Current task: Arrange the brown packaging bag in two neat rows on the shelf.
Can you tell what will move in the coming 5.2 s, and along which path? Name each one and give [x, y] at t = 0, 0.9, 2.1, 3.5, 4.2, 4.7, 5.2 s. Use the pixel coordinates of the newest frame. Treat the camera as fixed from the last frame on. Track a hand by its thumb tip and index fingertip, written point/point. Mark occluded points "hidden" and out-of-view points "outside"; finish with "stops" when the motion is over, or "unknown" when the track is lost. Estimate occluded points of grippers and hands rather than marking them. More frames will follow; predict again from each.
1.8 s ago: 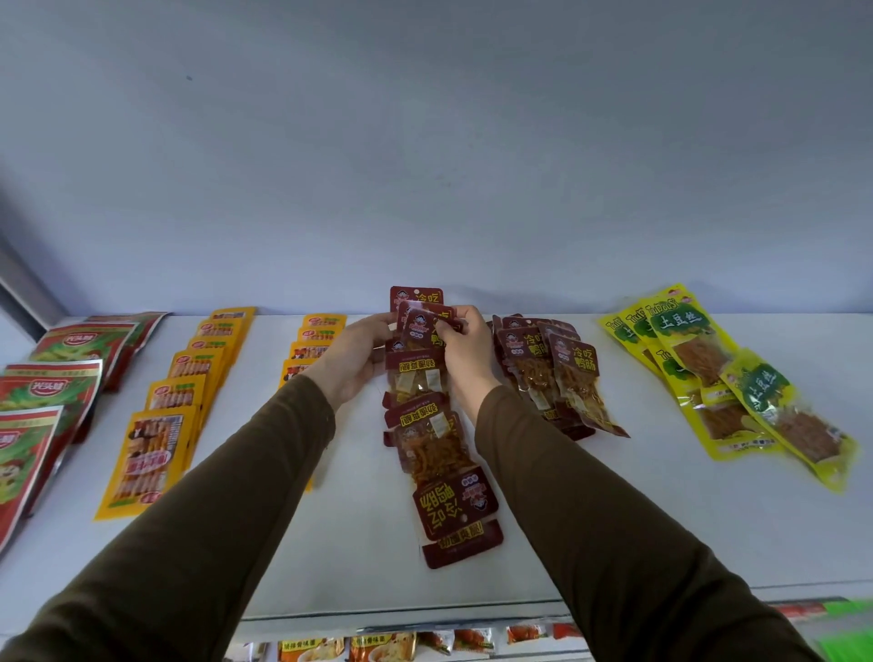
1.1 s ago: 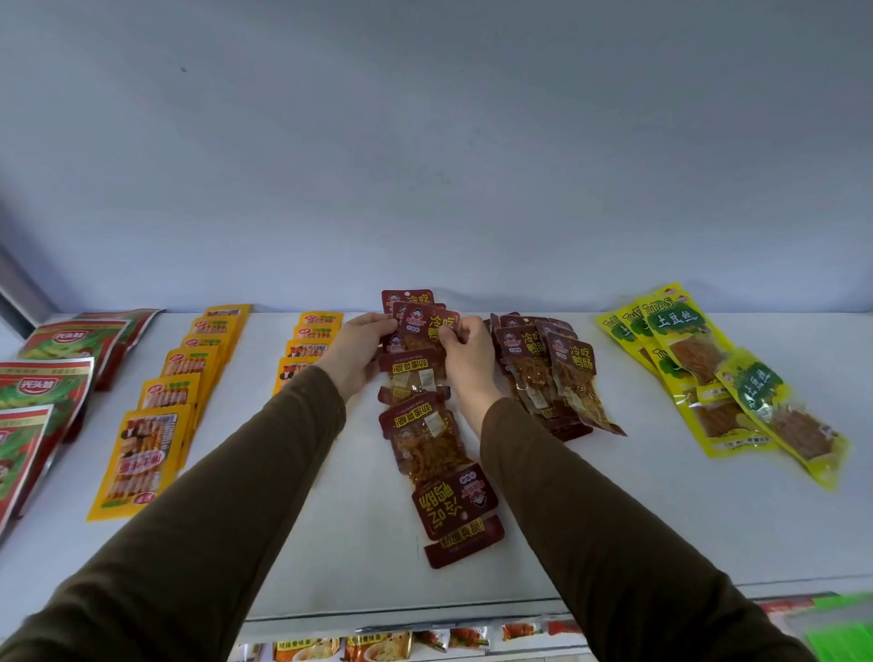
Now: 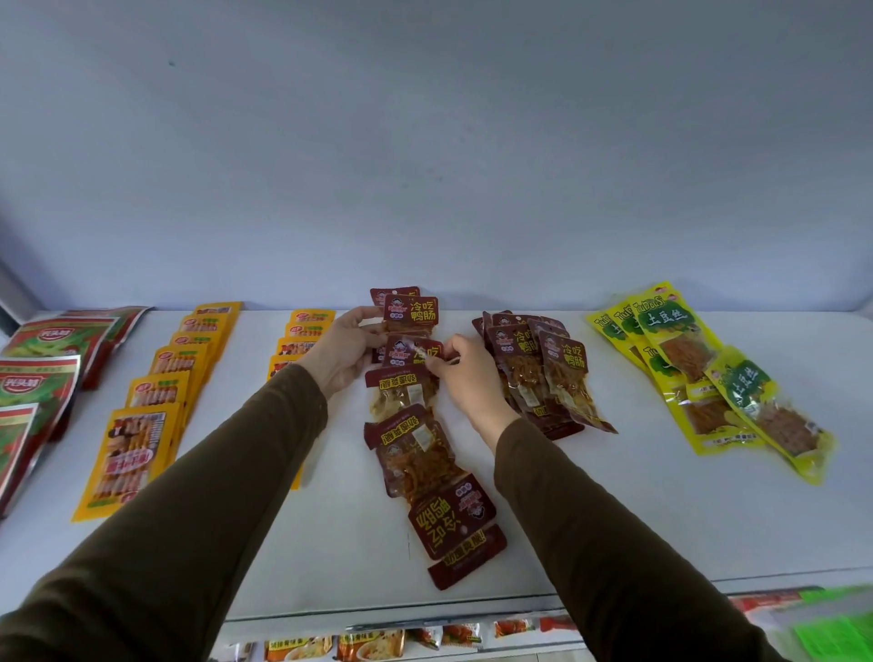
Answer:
brown duck snack packet: [430, 479] [430, 479] [430, 479] [430, 479] [430, 479] [430, 480] [419, 451]
brown duck snack packet: [402, 393] [402, 393] [402, 393] [418, 423] [420, 420] [416, 406] [416, 406]
brown duck snack packet: [411, 315] [409, 313] [410, 336] stops
left hand: [383, 340]/[389, 317] [390, 334]/[396, 313] [391, 354]/[389, 338] [384, 385]/[377, 379] [388, 402]/[367, 391] [379, 433]/[374, 411] [394, 403]/[386, 385]
right hand: [425, 355]/[444, 364] [431, 336]/[438, 342] [441, 352]/[431, 338] [430, 393]/[442, 381] [433, 404]/[453, 399] [431, 438]/[445, 429] [436, 417]/[446, 414]

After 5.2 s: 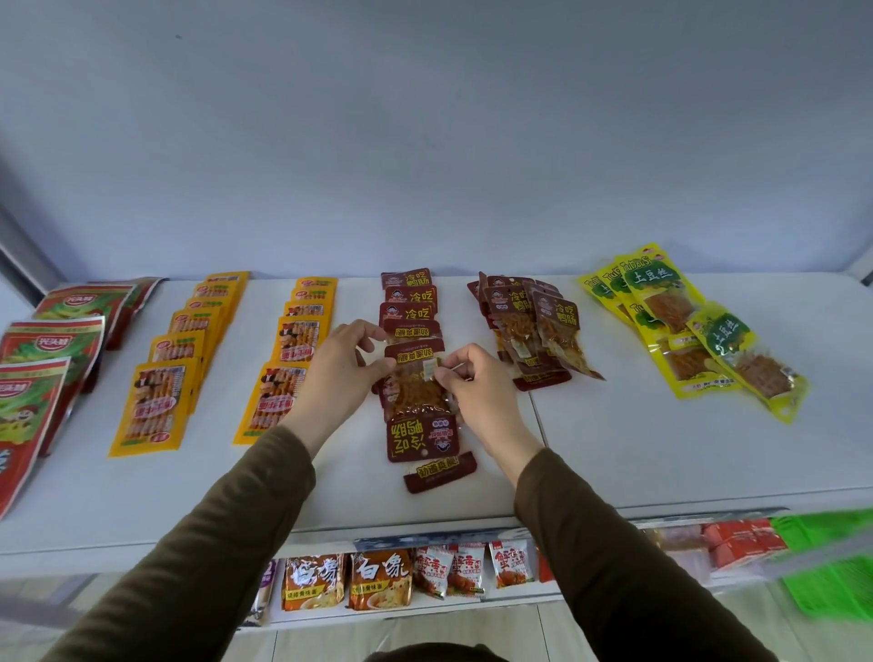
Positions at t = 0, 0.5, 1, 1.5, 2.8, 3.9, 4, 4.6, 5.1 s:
brown duck snack packet: [419, 401] [429, 400] [420, 350] [412, 401] [413, 440] stops
brown duck snack packet: [439, 468] [439, 468] [439, 468] [439, 468] [414, 359] stops
left hand: [394, 355]/[387, 339] [406, 345]/[401, 332] [384, 349]/[368, 341] [408, 387]/[395, 365] [409, 430]/[377, 404] [392, 371]/[370, 360] [375, 331]/[363, 320] [367, 239]/[399, 274] [374, 240]/[402, 270]
right hand: [434, 368]/[443, 365] [424, 347]/[422, 347] [447, 338]/[463, 321] [441, 341]/[446, 340] [446, 357]/[445, 363] [463, 343]/[459, 339] [454, 327]/[453, 316] [437, 257]/[426, 274] [440, 257]/[429, 274]

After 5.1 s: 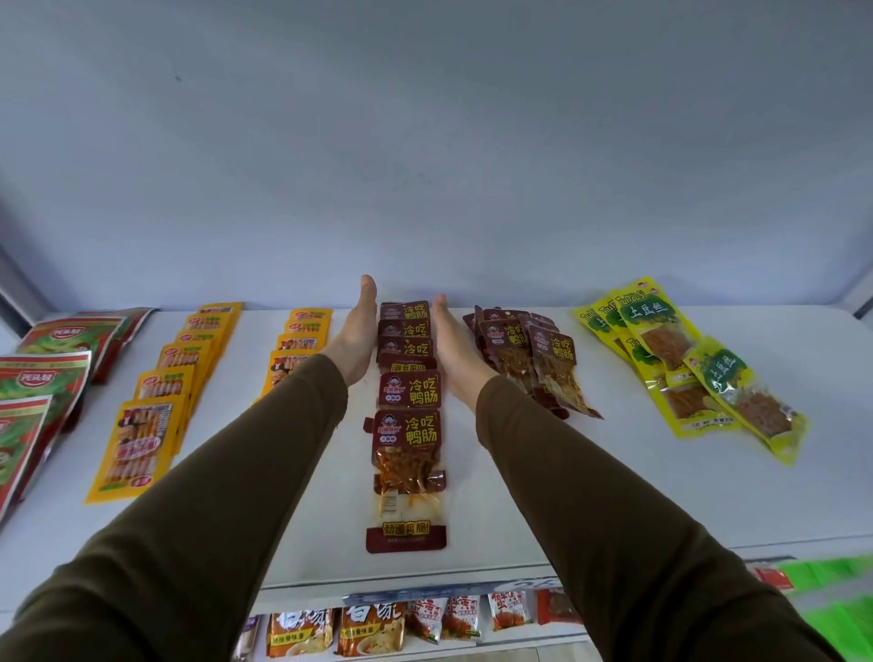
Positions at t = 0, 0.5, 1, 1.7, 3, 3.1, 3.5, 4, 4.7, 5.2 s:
brown duck snack packet: [406, 476] [408, 479] [407, 481] [411, 459] stops
bunch of brown snack packets: [527, 358] [527, 358] [527, 358] [527, 358] [528, 362] [525, 363] [517, 361] [509, 372] [512, 398] [511, 395]
left hand: [369, 274]/[397, 302] [363, 347]/[403, 368] [365, 343]/[401, 366] [399, 350]/[392, 340] [535, 365]/[516, 333] [530, 365]/[510, 332] [523, 362]/[493, 328] [510, 348]/[484, 334] [496, 336]/[452, 339] [488, 332]/[473, 339]
right hand: [435, 292]/[424, 306] [440, 346]/[439, 341] [439, 342]/[431, 340] [420, 355]/[428, 330] [581, 371]/[571, 337] [577, 369]/[570, 339] [559, 360]/[576, 328] [546, 354]/[564, 329] [548, 353]/[557, 336] [546, 338]/[544, 334]

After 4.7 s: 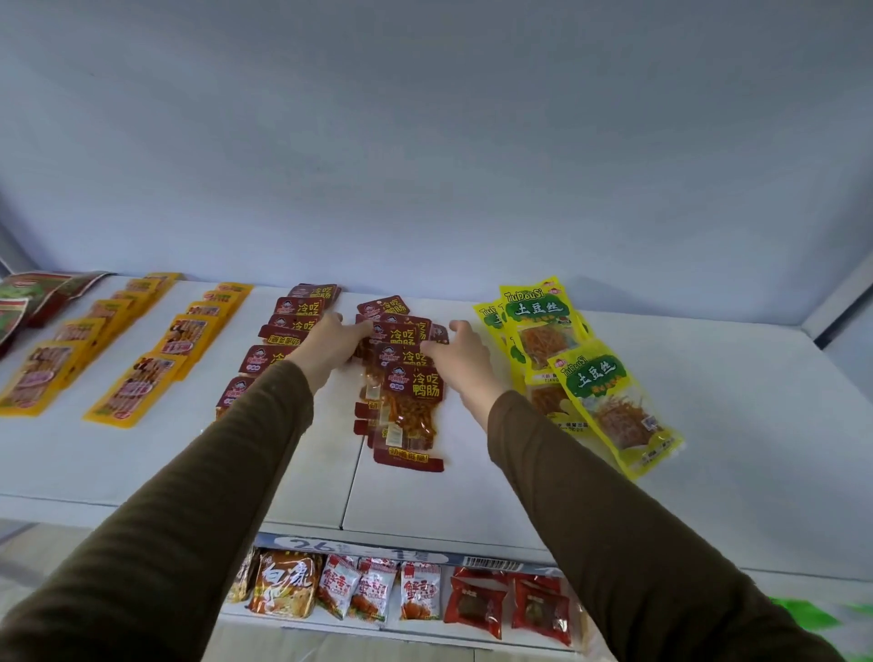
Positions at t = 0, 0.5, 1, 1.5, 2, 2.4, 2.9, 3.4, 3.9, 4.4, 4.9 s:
bunch of brown snack packets: [404, 385] [405, 381] [405, 381] [409, 384] [432, 387] [433, 381] [432, 379] [427, 385] [421, 387] [413, 387] [409, 390]
left hand: [373, 319]/[344, 320] [372, 315]/[365, 322] [358, 323]/[362, 320] [370, 295]/[372, 294] [378, 301]/[379, 296] [396, 306]/[391, 288] [394, 295]/[381, 283] [388, 326]/[370, 328] [387, 324]/[378, 303] [397, 324]/[383, 296] [387, 339]/[377, 312]
right hand: [421, 340]/[447, 327] [434, 327]/[425, 322] [437, 301]/[436, 297] [435, 314]/[427, 304] [428, 314]/[415, 307] [420, 300]/[430, 295] [427, 310]/[436, 301] [440, 319]/[448, 329] [431, 354]/[436, 347] [414, 352]/[437, 335] [407, 353]/[430, 332]

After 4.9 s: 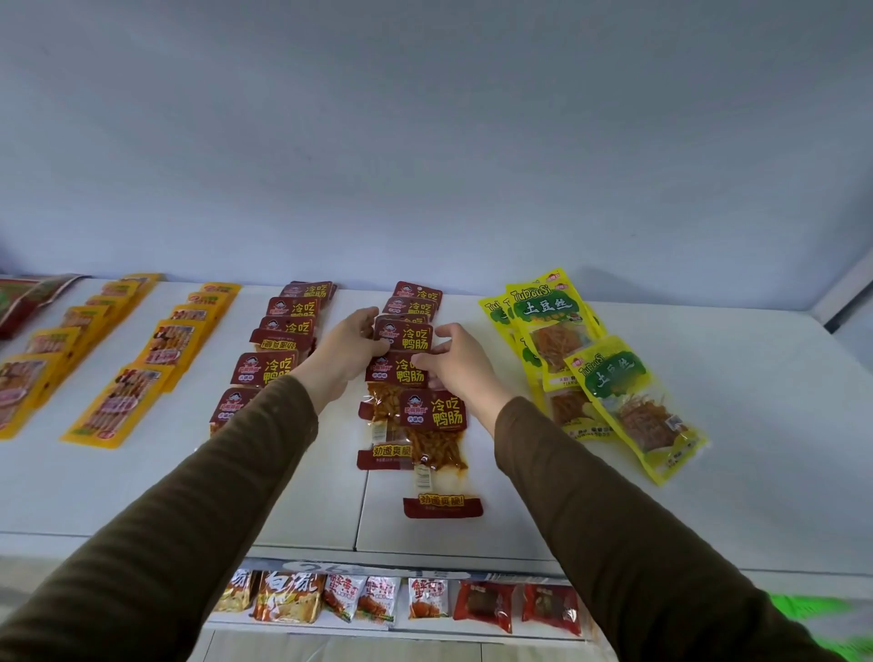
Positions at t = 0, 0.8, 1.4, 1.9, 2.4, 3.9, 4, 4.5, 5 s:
bunch of brown snack packets: [415, 393] [406, 394] [393, 392] [394, 393] [397, 393] [391, 397] stops
left hand: [390, 340]/[377, 311] [381, 376]/[373, 343] [354, 330]/[355, 328] [359, 303]/[388, 311] [367, 260]/[386, 289] [363, 319]/[385, 347] [352, 319]/[370, 337] [350, 374]/[374, 387] [347, 372]/[373, 375]
right hand: [412, 354]/[434, 331] [428, 396]/[441, 394] [427, 346]/[442, 339] [432, 315]/[428, 313] [443, 271]/[435, 280] [442, 338]/[419, 339] [447, 341]/[437, 339] [432, 382]/[421, 368] [427, 383]/[417, 370]

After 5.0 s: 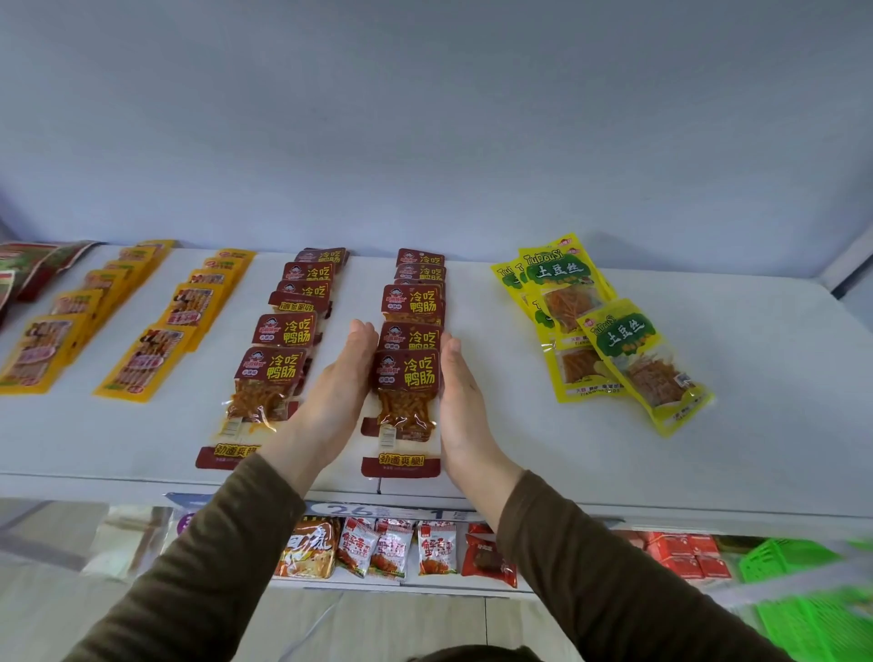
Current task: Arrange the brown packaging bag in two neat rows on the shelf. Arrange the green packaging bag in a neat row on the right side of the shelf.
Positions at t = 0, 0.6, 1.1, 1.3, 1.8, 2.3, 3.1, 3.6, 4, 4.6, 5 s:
green-yellow potato snack packet: [645, 366] [645, 366] [645, 366] [645, 366] [640, 368] [672, 358] [768, 404] [849, 424] stops
left hand: [368, 327]/[391, 334] [382, 284]/[407, 307] [352, 323]/[360, 318] [361, 338]/[363, 321] [531, 303]/[510, 271] [565, 294]/[528, 266] [556, 356]/[543, 338] [560, 278]/[548, 298] [551, 302]/[540, 285] [559, 292]/[556, 292] [549, 282]/[540, 286]
right hand: [448, 335]/[433, 329] [450, 294]/[426, 301] [449, 346]/[456, 327] [439, 363]/[450, 333] [585, 303]/[599, 267] [621, 332]/[630, 291] [635, 358]/[646, 317] [596, 261]/[586, 283] [601, 265]/[591, 296] [591, 269]/[600, 279] [577, 277]/[573, 277]

